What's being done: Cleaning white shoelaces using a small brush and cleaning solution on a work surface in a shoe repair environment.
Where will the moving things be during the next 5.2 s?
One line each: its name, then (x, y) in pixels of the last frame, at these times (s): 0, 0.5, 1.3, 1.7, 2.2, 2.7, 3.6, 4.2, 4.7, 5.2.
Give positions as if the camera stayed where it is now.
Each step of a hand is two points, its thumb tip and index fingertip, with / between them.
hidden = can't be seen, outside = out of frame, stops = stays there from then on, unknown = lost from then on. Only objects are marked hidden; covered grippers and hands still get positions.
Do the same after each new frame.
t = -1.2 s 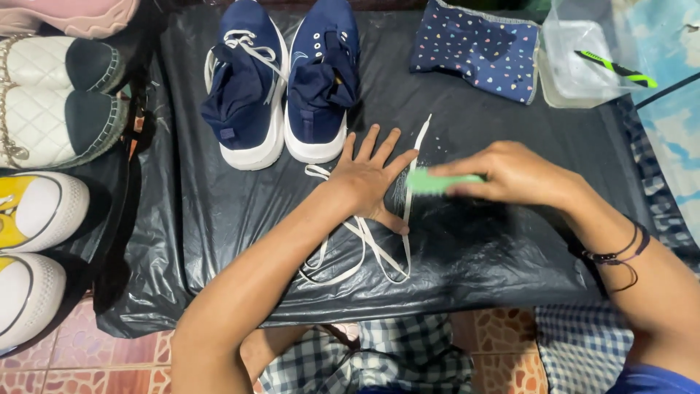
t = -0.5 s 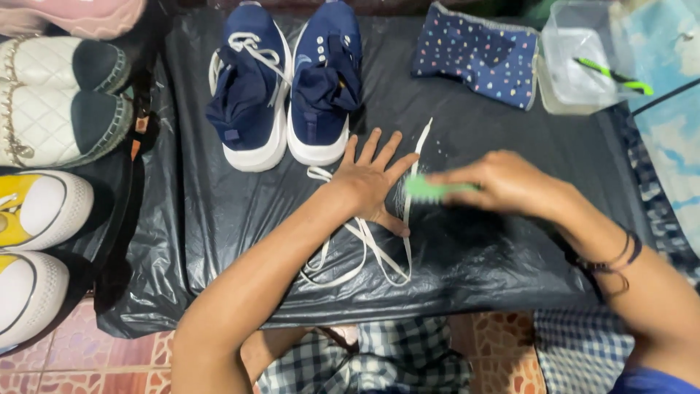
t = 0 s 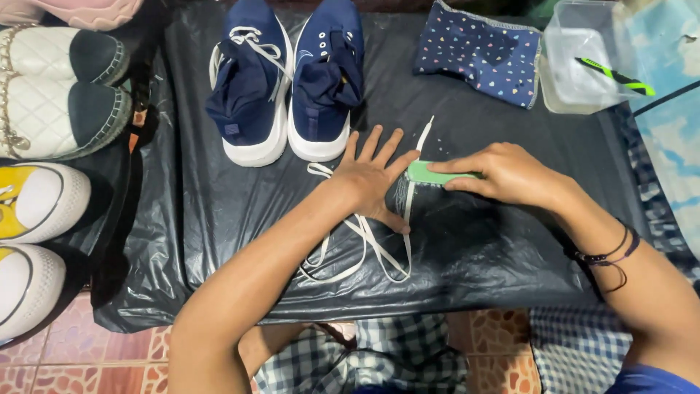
green scrub brush with white bristles: (440, 174) (431, 197) (433, 201) (440, 170) (436, 184) (430, 203) (434, 188) (436, 182) (512, 88) (612, 64)
left hand: (408, 238)/(416, 152) (406, 237)/(415, 152) (408, 239)/(418, 154) (409, 236)/(415, 147) (408, 237)/(417, 152) (405, 239)/(415, 152) (408, 237)/(416, 152) (409, 238)/(414, 151) (422, 209)/(425, 144) (420, 205)/(425, 171)
right hand: (450, 192)/(432, 172) (444, 213)/(430, 193) (446, 220)/(436, 205) (444, 227)/(434, 211) (447, 204)/(432, 186) (447, 221)/(433, 208) (449, 206)/(434, 192) (445, 204)/(429, 186) (524, 113)/(526, 82) (628, 79)/(624, 60)

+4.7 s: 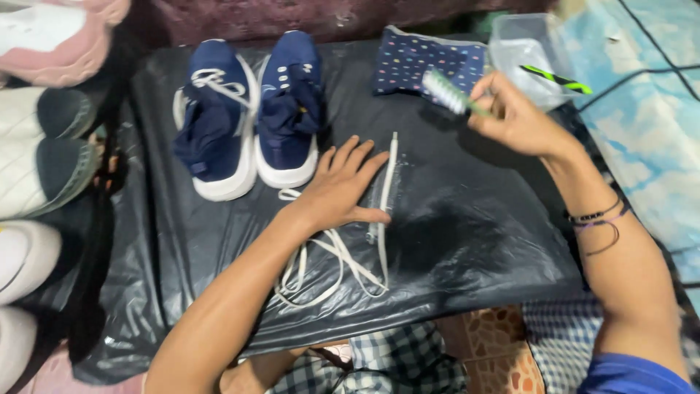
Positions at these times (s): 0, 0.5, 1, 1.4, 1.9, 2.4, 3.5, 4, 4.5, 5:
green scrub brush with white bristles: (457, 98) (546, 67) (538, 78) (538, 66) (553, 58) (554, 56) (551, 59) (559, 54) (562, 55) (561, 60)
loose white shoelace: (338, 251) (340, 248) (342, 247) (346, 249) (345, 251) (341, 243) (345, 235) (341, 235) (342, 237) (346, 236)
left hand: (389, 221)/(385, 158) (388, 217)/(389, 184) (380, 185)/(388, 159) (393, 177)/(370, 175) (381, 165)/(378, 168) (384, 127)/(374, 123) (403, 146)/(397, 148) (368, 147)/(380, 138) (394, 189)/(382, 185) (394, 206)/(397, 181)
right hand: (471, 120)/(469, 92) (561, 79)/(556, 63) (553, 87)/(545, 76) (534, 59)/(556, 82) (560, 38)/(551, 42) (573, 29)/(584, 45) (575, 30)/(570, 36) (600, 16)/(600, 36) (602, 15)/(597, 25) (607, 8)/(622, 43)

